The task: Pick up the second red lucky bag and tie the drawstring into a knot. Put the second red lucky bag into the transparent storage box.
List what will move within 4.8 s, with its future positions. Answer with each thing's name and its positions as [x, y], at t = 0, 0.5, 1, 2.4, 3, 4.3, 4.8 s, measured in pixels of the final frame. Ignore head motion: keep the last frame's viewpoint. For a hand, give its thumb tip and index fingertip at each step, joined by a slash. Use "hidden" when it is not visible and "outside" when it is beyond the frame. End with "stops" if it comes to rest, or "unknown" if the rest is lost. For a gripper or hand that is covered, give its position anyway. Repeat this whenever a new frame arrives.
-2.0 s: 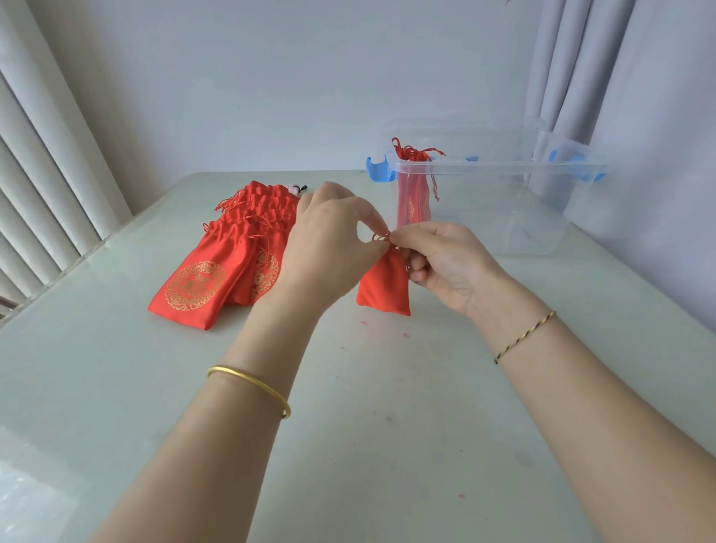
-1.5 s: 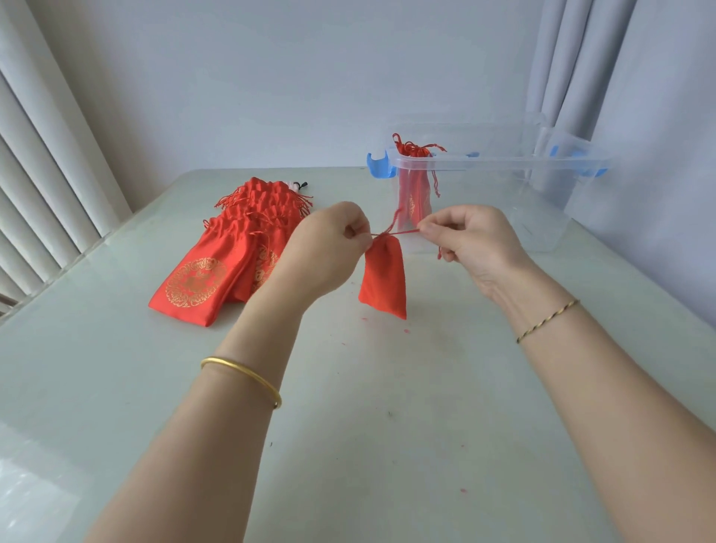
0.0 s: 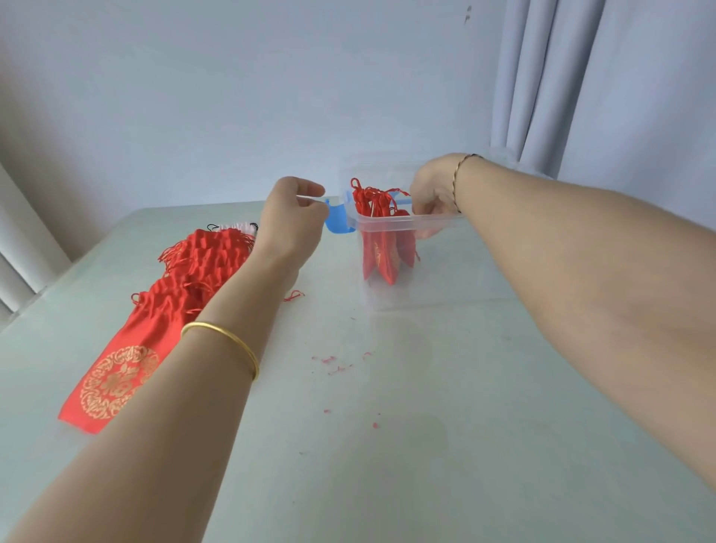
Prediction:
red lucky bag with gold emblem: [125, 364] [125, 364] [148, 357] [363, 368] [357, 370] [312, 381] [330, 394]
left hand: [313, 207]/[321, 187] [167, 321]/[176, 289] [110, 353]/[91, 344] [310, 315]/[323, 320] [297, 308]/[314, 303] [293, 249]/[312, 266] [350, 292]/[360, 308]

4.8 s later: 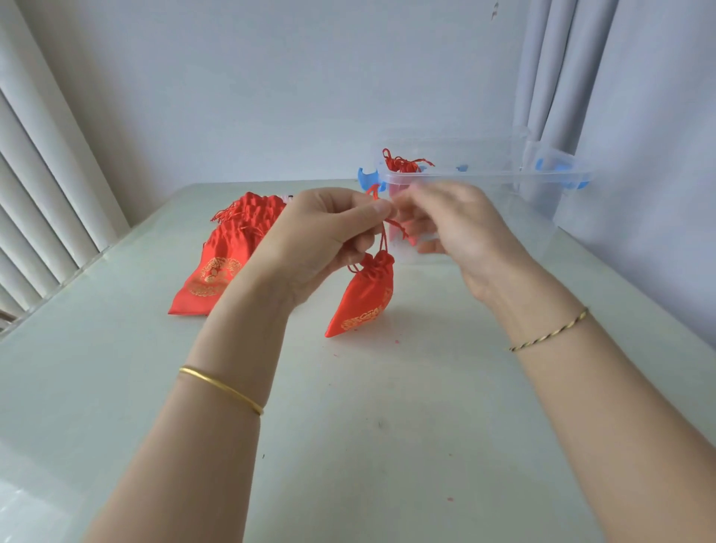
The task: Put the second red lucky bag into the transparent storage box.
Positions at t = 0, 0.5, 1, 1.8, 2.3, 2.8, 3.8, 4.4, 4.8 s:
red lucky bag with gold emblem: [365, 296] [371, 289] [393, 308] [391, 288] [415, 279] [392, 294] [386, 291] [384, 284] [391, 282]
left hand: [386, 208]/[393, 221] [373, 217]/[379, 211] [374, 219]/[393, 191] [354, 198]/[373, 195] [309, 196]/[332, 239] [404, 236]/[400, 246] [372, 217]/[376, 228] [332, 197]/[325, 180] [395, 221]/[394, 208]
right hand: [408, 180]/[383, 204] [383, 220]/[392, 244] [390, 216]/[375, 222] [438, 176]/[449, 212] [461, 201]/[466, 222] [435, 159]/[431, 192] [373, 239]/[386, 225] [392, 229]/[391, 233] [392, 225]/[410, 229]

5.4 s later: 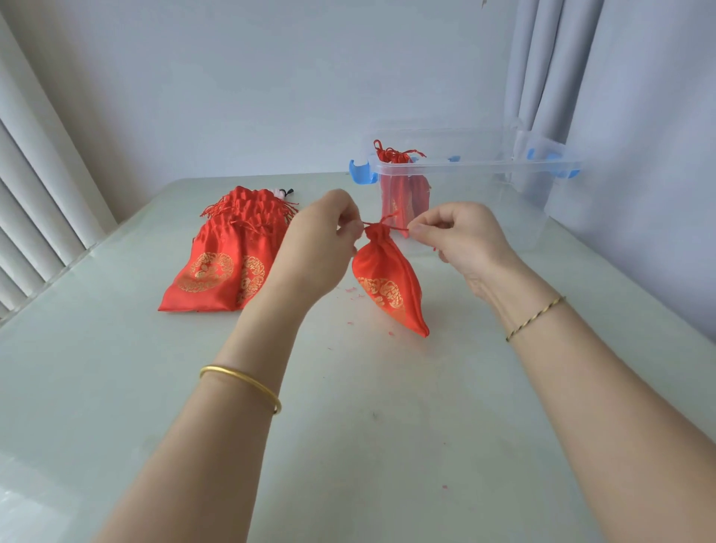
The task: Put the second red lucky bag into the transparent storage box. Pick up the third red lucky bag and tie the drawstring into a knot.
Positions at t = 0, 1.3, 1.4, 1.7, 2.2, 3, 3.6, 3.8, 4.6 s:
red lucky bag with gold emblem: [387, 280] [439, 171] [442, 177] [456, 201] stops
red lucky bag with gold emblem: [208, 269] [208, 269] [208, 269] [208, 269] [208, 269] [240, 235] [395, 268] [386, 263] [385, 264]
left hand: [351, 220]/[356, 224] [361, 145]/[373, 140] [360, 145]/[373, 138] [346, 145]/[358, 138] [235, 227]/[232, 212] [216, 244]/[199, 217] [370, 228]/[374, 231] [360, 227]/[366, 233] [324, 230]/[326, 236]
right hand: [409, 229]/[407, 227] [438, 165]/[446, 171] [441, 177]/[445, 177] [450, 168]/[449, 157] [340, 154]/[318, 149] [248, 223]/[260, 242] [415, 236]/[399, 210] [440, 227]/[426, 196] [453, 215]/[454, 220]

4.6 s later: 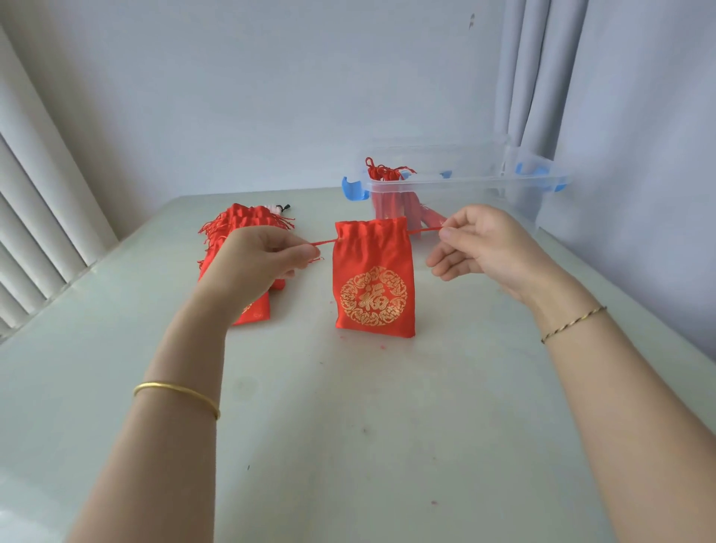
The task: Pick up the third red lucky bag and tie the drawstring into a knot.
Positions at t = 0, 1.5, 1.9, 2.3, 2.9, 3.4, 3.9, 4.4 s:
red lucky bag with gold emblem: [375, 279] [369, 296] [367, 297] [362, 305] [363, 308] [366, 303] [372, 308] [378, 312]
left hand: [314, 247]/[317, 252] [375, 209]/[384, 219] [372, 222]/[368, 213] [372, 218]/[392, 194] [338, 199]/[350, 189] [294, 204]/[322, 238] [358, 215]/[368, 229] [380, 229]/[384, 247]
right hand: [440, 230]/[441, 235] [384, 206]/[380, 238] [389, 253]/[409, 282] [374, 224]/[362, 229] [409, 193]/[413, 219] [433, 184]/[437, 212] [428, 171]/[431, 203] [389, 225]/[375, 221]

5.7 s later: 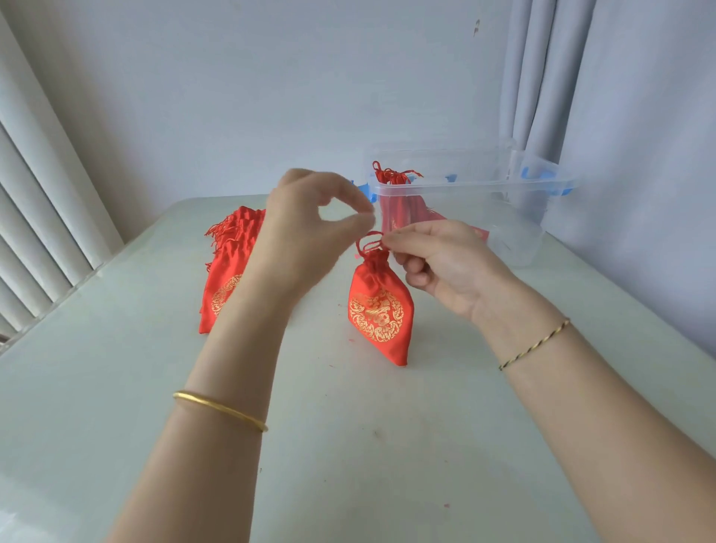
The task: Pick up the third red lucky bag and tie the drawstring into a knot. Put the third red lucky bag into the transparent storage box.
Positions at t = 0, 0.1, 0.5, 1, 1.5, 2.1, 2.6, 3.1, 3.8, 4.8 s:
red lucky bag with gold emblem: [380, 306] [381, 307] [380, 306] [374, 295] [423, 221] [444, 180] [433, 215] stops
red lucky bag with gold emblem: [224, 289] [224, 289] [224, 289] [224, 289] [224, 289] [224, 289] [224, 289] [246, 290] [376, 297] [367, 304]
left hand: [369, 214]/[374, 202] [386, 230]/[391, 222] [380, 229]/[379, 228] [345, 228]/[351, 233] [380, 157]/[388, 154] [374, 151]/[387, 141] [288, 212]/[291, 199] [224, 287]/[190, 274] [365, 285]/[372, 268] [328, 244]/[335, 244]
right hand: [382, 242]/[389, 249] [382, 239]/[389, 244] [384, 237]/[388, 240] [411, 249]/[410, 237] [434, 191]/[439, 206] [445, 167]/[449, 166] [417, 138]/[397, 137] [321, 270]/[306, 268] [394, 251]/[382, 243] [419, 263]/[418, 271]

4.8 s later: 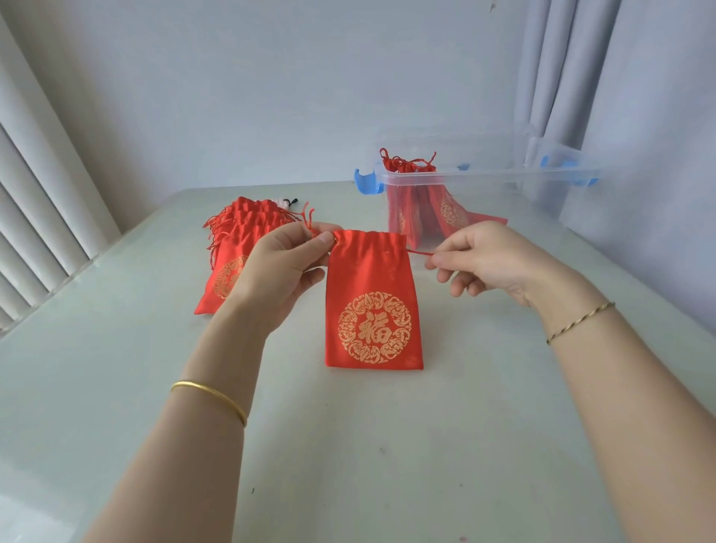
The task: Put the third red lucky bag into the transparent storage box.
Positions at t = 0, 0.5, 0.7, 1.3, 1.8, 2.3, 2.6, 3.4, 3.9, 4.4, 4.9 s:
red lucky bag with gold emblem: [373, 303] [376, 297] [370, 295] [348, 280] [382, 290] [389, 315] [388, 297] [399, 296] [379, 269] [373, 302] [404, 303]
left hand: [330, 238]/[338, 238] [306, 226]/[322, 241] [285, 226]/[300, 250] [321, 166]/[337, 188] [411, 221]/[405, 236] [372, 190]/[390, 199] [378, 212]/[388, 199] [378, 210]/[389, 186] [315, 191]/[332, 242] [396, 232]/[397, 239] [390, 230]/[395, 247]
right hand: [430, 259]/[428, 268] [447, 232]/[449, 251] [452, 232]/[455, 250] [436, 173]/[429, 195] [403, 145]/[387, 174] [405, 186]/[403, 218] [399, 194]/[399, 226] [401, 205]/[404, 219] [445, 200]/[458, 216] [427, 170]/[427, 197] [405, 233]/[387, 226]

